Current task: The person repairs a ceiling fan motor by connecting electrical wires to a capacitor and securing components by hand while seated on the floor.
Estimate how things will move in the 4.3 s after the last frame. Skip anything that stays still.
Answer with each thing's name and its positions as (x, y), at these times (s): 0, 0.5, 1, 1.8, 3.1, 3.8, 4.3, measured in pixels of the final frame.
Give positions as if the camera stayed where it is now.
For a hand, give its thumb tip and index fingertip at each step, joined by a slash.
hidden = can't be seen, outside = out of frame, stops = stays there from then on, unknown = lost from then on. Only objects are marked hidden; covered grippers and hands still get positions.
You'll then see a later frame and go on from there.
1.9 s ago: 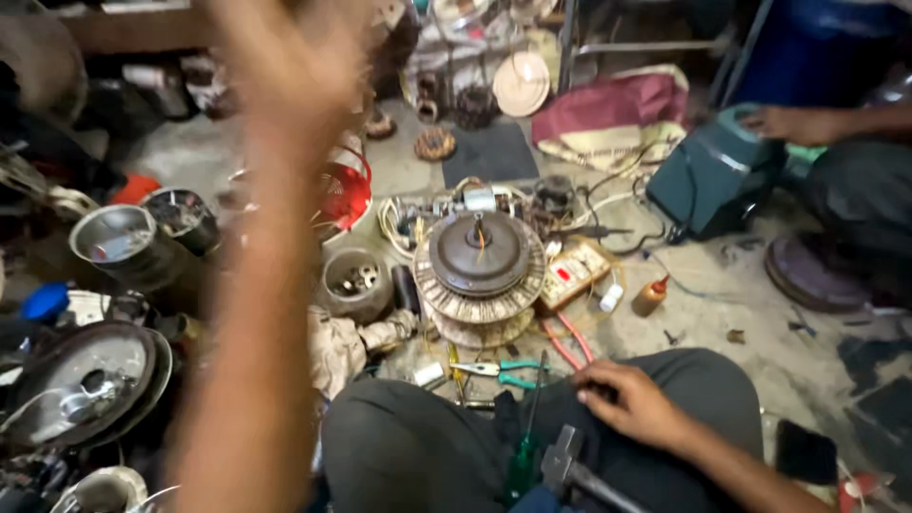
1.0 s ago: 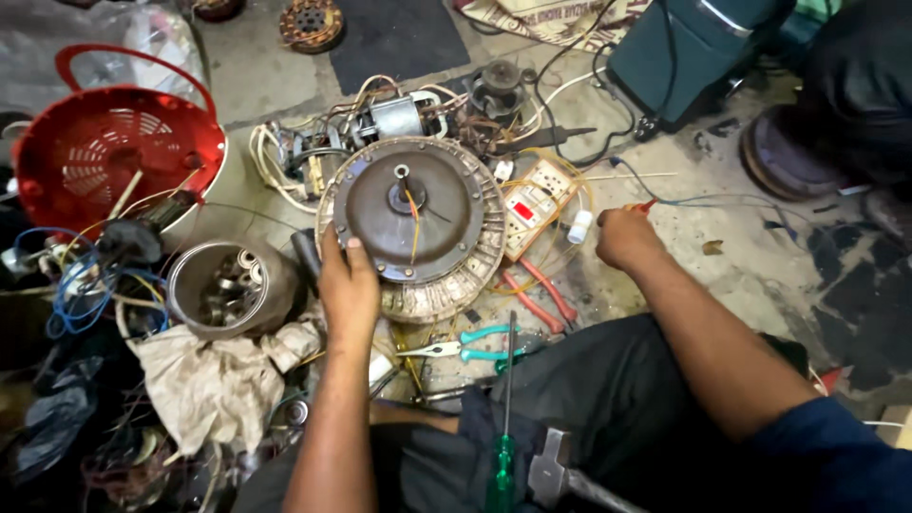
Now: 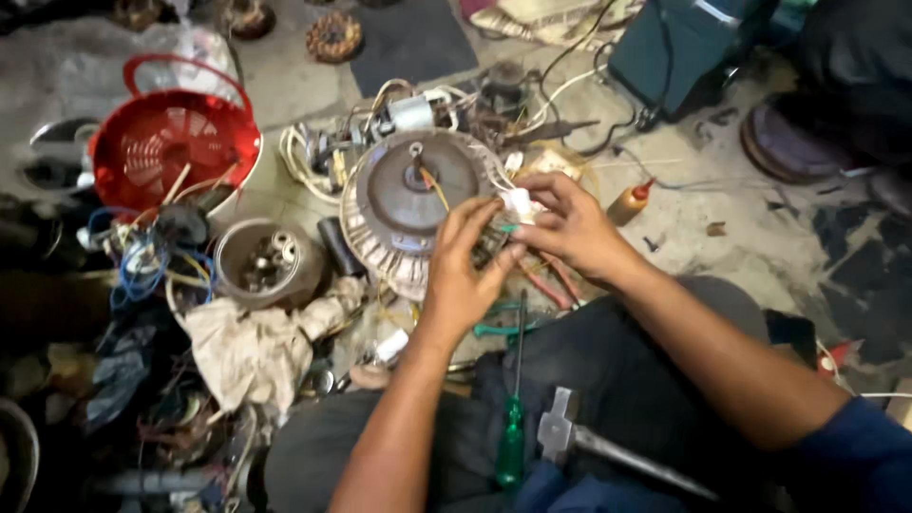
white cylindrical capacitor with clamp: (519, 205) (436, 205) (404, 195) (404, 184) (401, 198) stops
small yellow screwdriver: (436, 334) (436, 334) hidden hidden (478, 236) (476, 231) (477, 221)
left hand: (514, 252)/(494, 209) (435, 227)/(427, 206) (410, 215)/(404, 194) (414, 211)/(411, 185) (417, 222)/(413, 201) (420, 223)/(414, 201) (423, 233)/(420, 201)
right hand: (523, 236)/(524, 189) (483, 236)/(480, 197) (432, 329)/(437, 322) (441, 347)/(434, 324) (502, 248)/(497, 223) (498, 248)/(490, 220) (509, 247)/(487, 220)

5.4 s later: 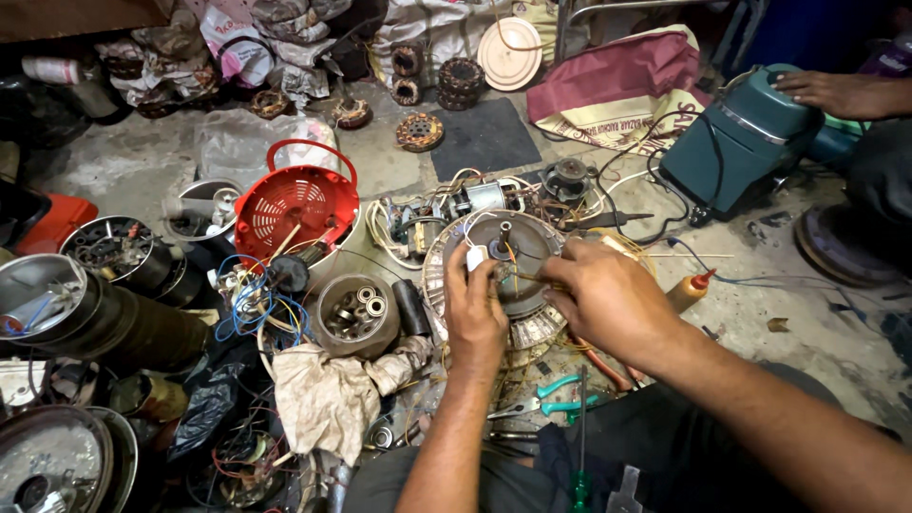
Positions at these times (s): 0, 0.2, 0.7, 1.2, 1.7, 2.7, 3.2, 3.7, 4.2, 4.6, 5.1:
white cylindrical capacitor with clamp: (476, 258) (477, 259) (483, 257) (484, 258) (481, 261) (484, 261) (484, 259) (482, 257) (497, 263) (461, 257) (484, 257)
left hand: (489, 288)/(491, 261) (490, 288)/(493, 261) (488, 282)/(489, 260) (490, 282)/(491, 262) (492, 289)/(496, 262) (490, 290)/(500, 262) (487, 291)/(499, 260) (497, 282)/(495, 258) (506, 289)/(508, 264) (475, 274)/(472, 255) (500, 280)/(493, 258)
right hand: (544, 293)/(548, 273) (549, 288)/(550, 277) (544, 302)/(543, 281) (534, 304)/(534, 283) (542, 305)/(540, 292) (550, 294)/(548, 285) (560, 296)/(557, 282) (576, 291)/(569, 271) (521, 289)/(527, 282) (518, 301)/(522, 305) (511, 278)/(521, 278)

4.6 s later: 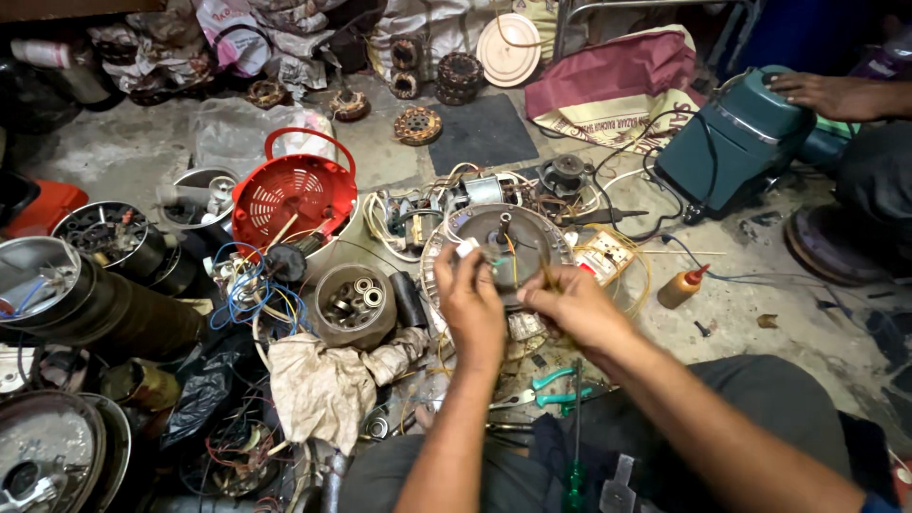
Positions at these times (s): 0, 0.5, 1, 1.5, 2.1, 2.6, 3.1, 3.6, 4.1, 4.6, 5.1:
white cylindrical capacitor with clamp: (469, 251) (492, 251) (478, 254) (510, 272) (528, 280) (600, 247) (589, 256) (513, 289) (495, 247) stops
small yellow screwdriver: (549, 276) (554, 267) (555, 311) hidden hidden (655, 246) hidden hidden hidden hidden hidden
left hand: (483, 268)/(479, 250) (507, 274)/(501, 252) (478, 264)/(468, 247) (524, 282)/(512, 264) (473, 247)/(466, 235) (506, 237)/(497, 225) (515, 228)/(507, 213) (497, 255)/(506, 263) (484, 231)/(477, 221) (500, 244)/(460, 208) (494, 244)/(480, 227)
right hand: (524, 296)/(528, 300) (518, 273)/(528, 273) (539, 326)/(548, 325) (551, 289)/(543, 247) (562, 278)/(559, 255) (619, 260)/(628, 248) (614, 266)/(613, 254) (542, 286)/(535, 267) (512, 245)/(515, 225) (516, 240)/(516, 219) (515, 242)/(518, 246)

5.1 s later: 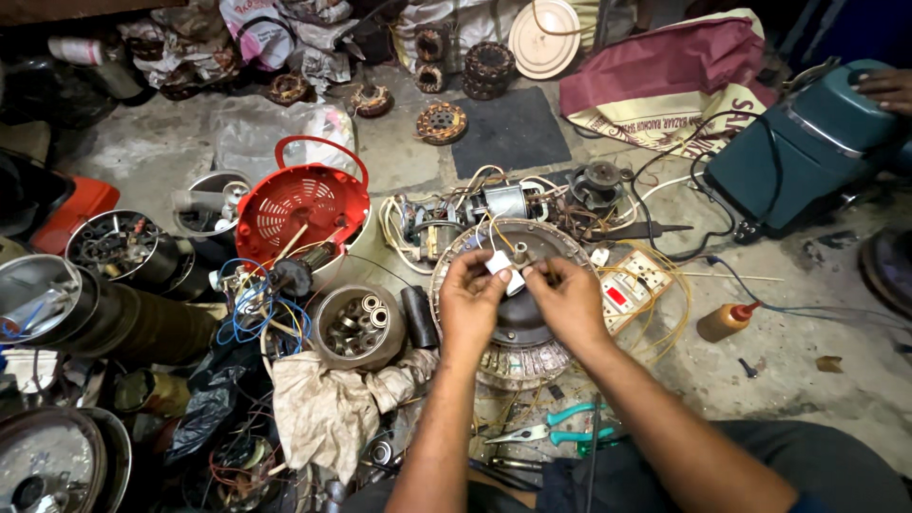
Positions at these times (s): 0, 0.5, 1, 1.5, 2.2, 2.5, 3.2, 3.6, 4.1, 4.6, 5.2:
small yellow screwdriver: hidden hidden (548, 265) (541, 262) (554, 302) (546, 308) (544, 308) (543, 306) (543, 314) (542, 300) (540, 298)
right hand: (528, 272)/(532, 276) (527, 270)/(530, 285) (531, 268)/(526, 283) (526, 271)/(524, 285) (557, 318)/(555, 292) (541, 322)/(542, 297) (537, 322)/(541, 297) (544, 316)/(541, 296) (550, 303)/(544, 309) stops

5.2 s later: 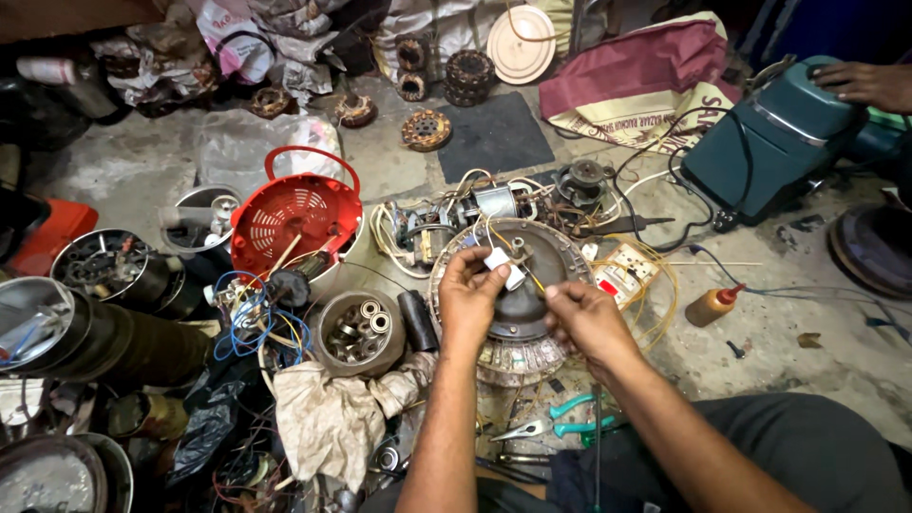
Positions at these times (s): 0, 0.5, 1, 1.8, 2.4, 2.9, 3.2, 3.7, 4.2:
white cylindrical capacitor with clamp: (504, 268) (505, 268) (503, 266) (501, 265) (513, 274) (511, 276) (511, 278) (516, 275) (532, 265)
small yellow screwdriver: (542, 289) (545, 291) (545, 291) (540, 281) (547, 284) (547, 286) (565, 302) (543, 280) hidden
left hand: (505, 269)/(490, 250) (505, 270)/(489, 251) (504, 268)/(487, 249) (507, 269)/(490, 238) (512, 269)/(509, 241) (508, 270)/(506, 243) (507, 271)/(507, 244) (510, 268)/(511, 242) (549, 294)/(509, 250)
right hand: (549, 292)/(543, 299) (548, 291)/(544, 297) (548, 289)/(545, 297) (541, 290)/(546, 287) (546, 286)/(543, 274) (545, 296)/(545, 283) (554, 280)/(543, 291) (551, 287)/(545, 277) (623, 338)/(618, 338)

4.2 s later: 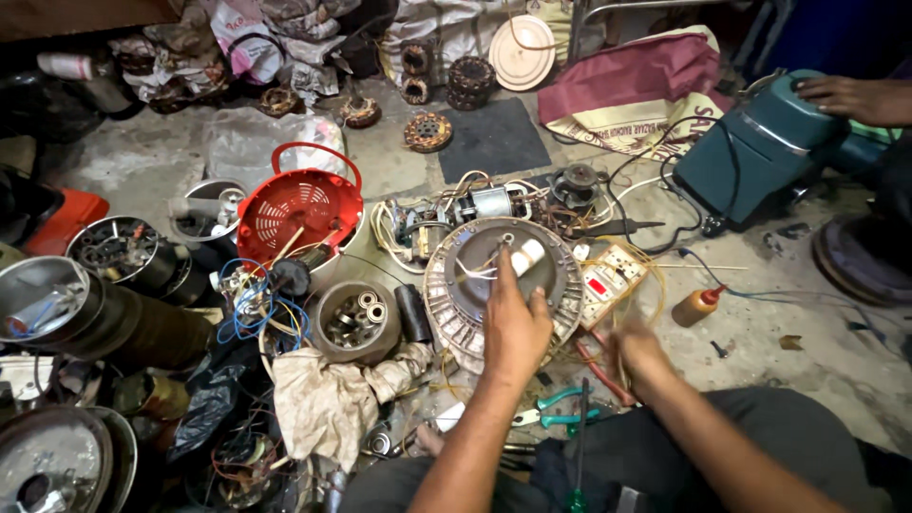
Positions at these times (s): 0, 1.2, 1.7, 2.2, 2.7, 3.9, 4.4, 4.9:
white cylindrical capacitor with clamp: (524, 258) (506, 235) stops
left hand: (538, 284)/(501, 242) (498, 289)/(480, 241) (471, 275)/(458, 225) (518, 262)/(524, 252) (519, 262)/(519, 252) (495, 245)/(492, 222) (497, 248)/(481, 233) (507, 245)/(504, 240)
right hand: (614, 334)/(609, 334) (553, 254)/(553, 243) (540, 273)/(541, 259) (577, 239)/(569, 231) (564, 246)/(560, 230) (531, 258)/(533, 231) (556, 239)/(551, 219) (547, 242)/(548, 242)

